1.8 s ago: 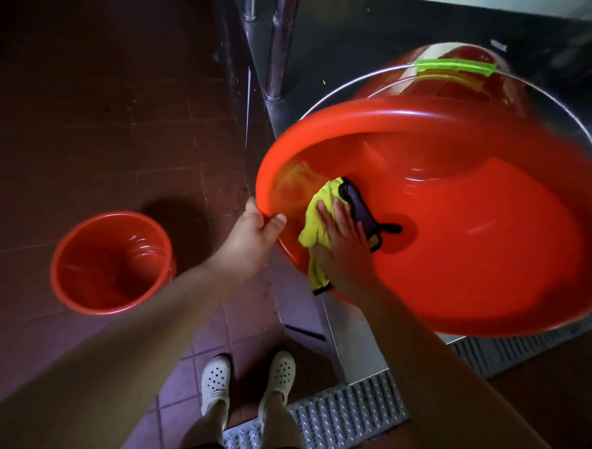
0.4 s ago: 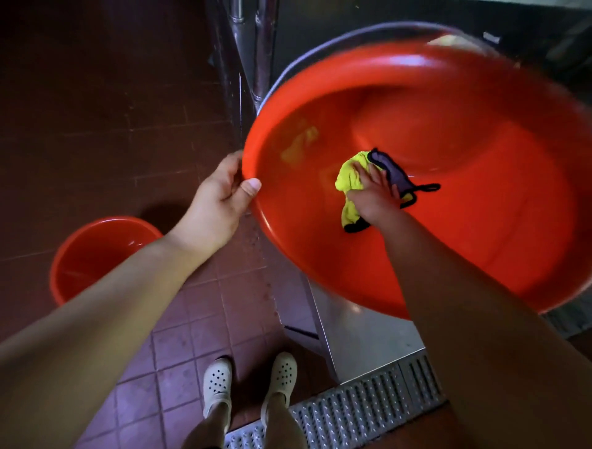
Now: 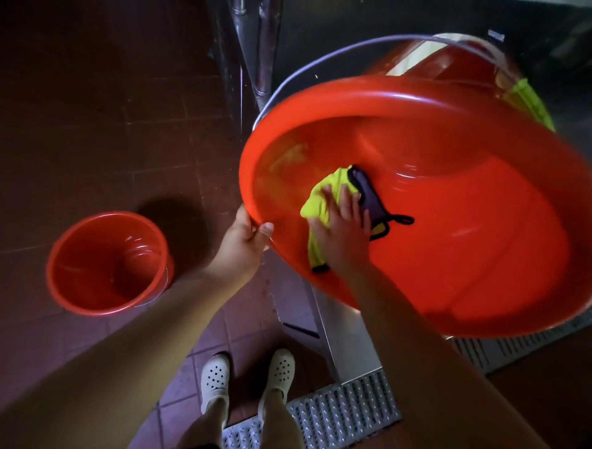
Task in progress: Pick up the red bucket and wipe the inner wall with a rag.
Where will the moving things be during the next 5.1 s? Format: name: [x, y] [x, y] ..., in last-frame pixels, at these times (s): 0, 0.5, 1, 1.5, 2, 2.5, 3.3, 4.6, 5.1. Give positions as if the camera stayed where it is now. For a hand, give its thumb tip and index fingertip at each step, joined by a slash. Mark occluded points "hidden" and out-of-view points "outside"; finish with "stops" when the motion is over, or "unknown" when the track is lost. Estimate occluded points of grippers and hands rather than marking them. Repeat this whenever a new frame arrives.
large red plastic bucket: [421, 190] [427, 197] [426, 203] [428, 221] [426, 211] [433, 215] [476, 225] [439, 201] [471, 204]
yellow rag with black trim: [339, 211] [360, 201] [351, 209] [357, 210] [355, 208] [355, 219] [339, 245] [290, 250] [372, 249]
left hand: [271, 219]/[265, 198] [268, 186]/[264, 168] [271, 230]/[274, 213] [262, 194]/[259, 187] [269, 230]/[268, 207] [267, 201]/[265, 178] [292, 213]/[284, 218] [230, 95]/[219, 121] [284, 124]/[260, 111]
right hand: [308, 219]/[325, 190] [336, 209]/[349, 177] [318, 215]/[341, 185] [331, 218]/[350, 185] [327, 210]/[349, 180] [340, 232]/[343, 194] [306, 260]/[318, 223] [275, 257]/[268, 202] [372, 245]/[355, 236]

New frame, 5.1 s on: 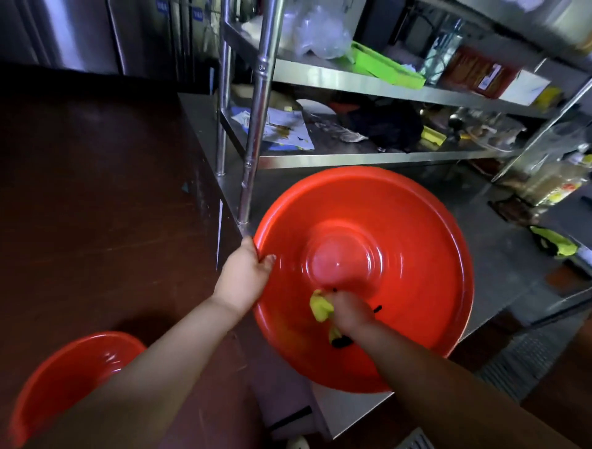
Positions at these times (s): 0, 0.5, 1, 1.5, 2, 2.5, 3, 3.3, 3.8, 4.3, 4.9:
large red plastic bucket: [361, 276] [375, 261] [376, 253] [365, 261] [356, 252] [358, 255] [360, 262] [360, 253] [371, 260] [381, 257] [382, 261]
yellow rag with black trim: [328, 313] [344, 240] [326, 264] [338, 233] [314, 265] [337, 261] [357, 252] [336, 242] [348, 236] [331, 265] [347, 171]
left hand: [271, 251]/[258, 246] [282, 247]/[283, 237] [283, 249]/[280, 242] [266, 259]/[267, 243] [257, 260]/[252, 247] [260, 262]/[257, 253] [260, 263]/[259, 257] [263, 258]/[262, 249] [273, 259]/[272, 251] [292, 236]/[290, 227] [315, 216]/[314, 204]
right hand: [327, 310]/[317, 307] [334, 251]/[336, 230] [313, 284]/[293, 276] [328, 238]/[324, 222] [307, 283]/[287, 270] [334, 263]/[322, 254] [352, 253]/[345, 240] [327, 244]/[322, 230] [345, 236]/[344, 217] [336, 255]/[330, 245] [357, 191]/[331, 140]

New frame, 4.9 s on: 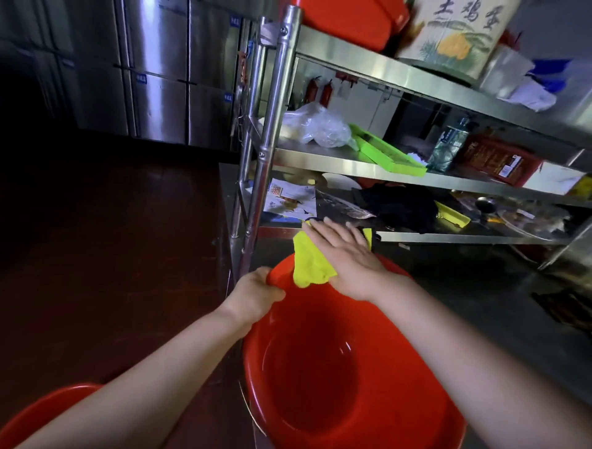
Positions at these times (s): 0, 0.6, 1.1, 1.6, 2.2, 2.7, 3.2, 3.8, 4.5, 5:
large red plastic bucket: [350, 361] [340, 358] [336, 351] [330, 344] [340, 349] [344, 346] [325, 333] [340, 357] [329, 342] [346, 352]
yellow rag with black trim: [322, 255] [346, 264] [323, 257] [364, 250] [336, 253] [360, 248] [370, 249] [335, 254] [386, 268] [357, 251]
left hand: [281, 297]/[284, 284] [264, 307]/[269, 290] [297, 272]/[290, 272] [270, 279]/[265, 283] [305, 274]/[294, 281] [300, 275]/[289, 282] [264, 279]/[260, 281] [310, 267]/[297, 272] [289, 281]/[277, 253] [318, 267]/[317, 268]
right hand: [334, 275]/[305, 223] [333, 275]/[334, 242] [332, 272]/[316, 240] [363, 274]/[368, 236] [348, 251]/[327, 235] [352, 260]/[346, 233] [372, 273]/[379, 238] [348, 265]/[330, 231] [388, 279]/[387, 238] [371, 272]/[353, 230]

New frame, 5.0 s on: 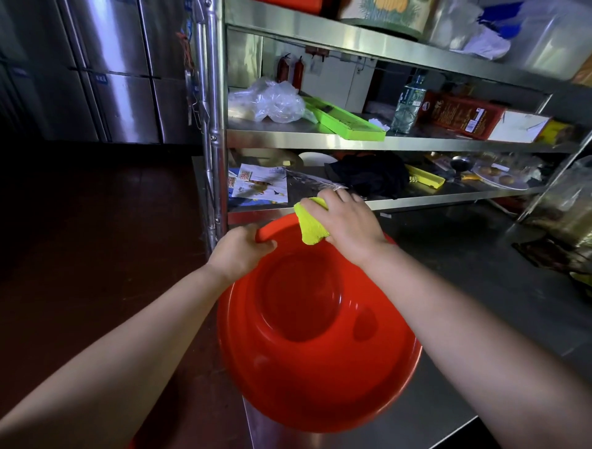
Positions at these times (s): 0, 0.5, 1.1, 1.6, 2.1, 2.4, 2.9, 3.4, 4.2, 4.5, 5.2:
large red plastic bucket: [317, 319] [309, 306] [289, 265] [313, 282] [322, 280] [322, 280] [336, 287] [335, 325] [319, 378] [318, 381] [307, 360]
yellow rag with black trim: [314, 220] [338, 212] [380, 300] [387, 313] [382, 321] [423, 348] [468, 370] [467, 325] [364, 346] [350, 338] [386, 382]
left hand: [275, 241]/[273, 242] [258, 239]/[252, 240] [237, 241]/[231, 246] [284, 279]/[259, 265] [385, 303]/[381, 300] [426, 325]/[428, 314] [381, 313]/[367, 299] [330, 269]/[318, 255] [325, 297]/[283, 262] [300, 294]/[289, 259] [308, 267]/[292, 252]
right hand: [331, 239]/[307, 201] [358, 233]/[332, 206] [384, 307]/[371, 277] [378, 306]/[385, 283] [360, 330]/[378, 275] [435, 323]/[443, 267] [455, 357]/[456, 344] [458, 298]/[470, 303] [355, 373]/[342, 344] [316, 338]/[344, 290] [368, 394]/[346, 350]

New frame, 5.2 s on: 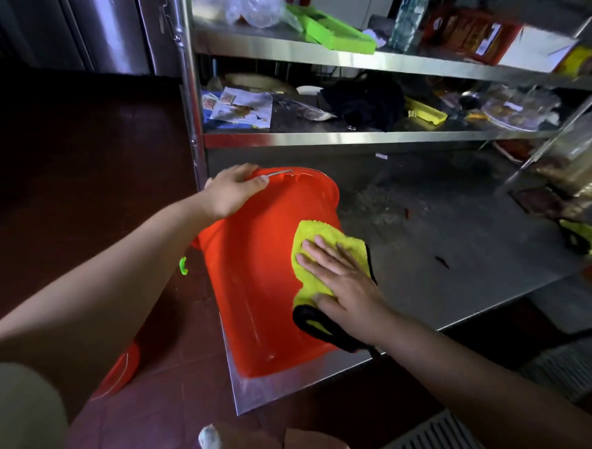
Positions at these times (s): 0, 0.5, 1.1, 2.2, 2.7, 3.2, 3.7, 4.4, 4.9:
large red plastic bucket: [273, 273] [282, 276] [271, 263] [262, 283] [247, 277] [257, 278] [249, 263] [241, 269] [252, 266]
yellow rag with black trim: [330, 280] [305, 236] [312, 289] [270, 255] [259, 290] [247, 216] [281, 276] [282, 259] [275, 239]
left hand: [268, 177]/[257, 165] [264, 173]/[256, 164] [248, 174]/[242, 176] [252, 168]/[242, 178] [222, 166]/[226, 169] [202, 163]/[194, 194] [210, 158]/[197, 189] [177, 171]/[167, 200] [225, 150]/[221, 161]
right hand: [313, 290]/[297, 252] [295, 249]/[266, 229] [309, 314]/[271, 287] [255, 276]/[225, 248] [228, 322]/[218, 281] [216, 237]/[199, 213] [275, 308]/[247, 287] [258, 278]/[241, 248] [252, 254]/[232, 229]

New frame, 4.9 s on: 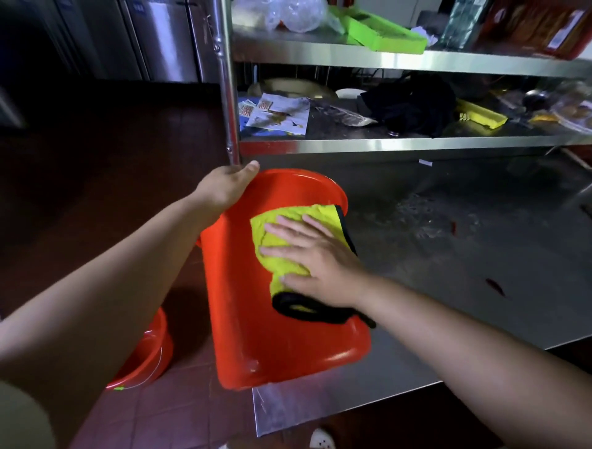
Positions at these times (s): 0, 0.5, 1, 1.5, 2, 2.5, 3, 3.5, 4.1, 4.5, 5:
large red plastic bucket: [280, 280] [286, 269] [285, 269] [291, 277] [294, 275] [298, 276] [285, 272] [285, 269] [277, 277] [275, 279] [285, 273]
yellow rag with black trim: [303, 259] [307, 239] [324, 266] [298, 224] [307, 298] [309, 215] [324, 304] [294, 212] [307, 303] [289, 214] [326, 301]
left hand: [256, 161]/[254, 172] [243, 169]/[247, 178] [243, 169]/[249, 172] [223, 181]/[233, 187] [274, 168]/[275, 173] [265, 170]/[264, 172] [243, 176]/[252, 181] [231, 179]/[234, 190] [255, 172]/[257, 175] [228, 175]/[239, 179] [231, 184]/[243, 189]
right hand: [278, 274]/[260, 247] [281, 248]/[265, 221] [296, 274]/[283, 242] [266, 234]/[253, 202] [285, 334]/[263, 303] [283, 218]/[269, 196] [303, 327]/[281, 294] [269, 212]/[254, 190] [291, 334]/[262, 305] [269, 212]/[253, 192] [304, 325]/[281, 290]

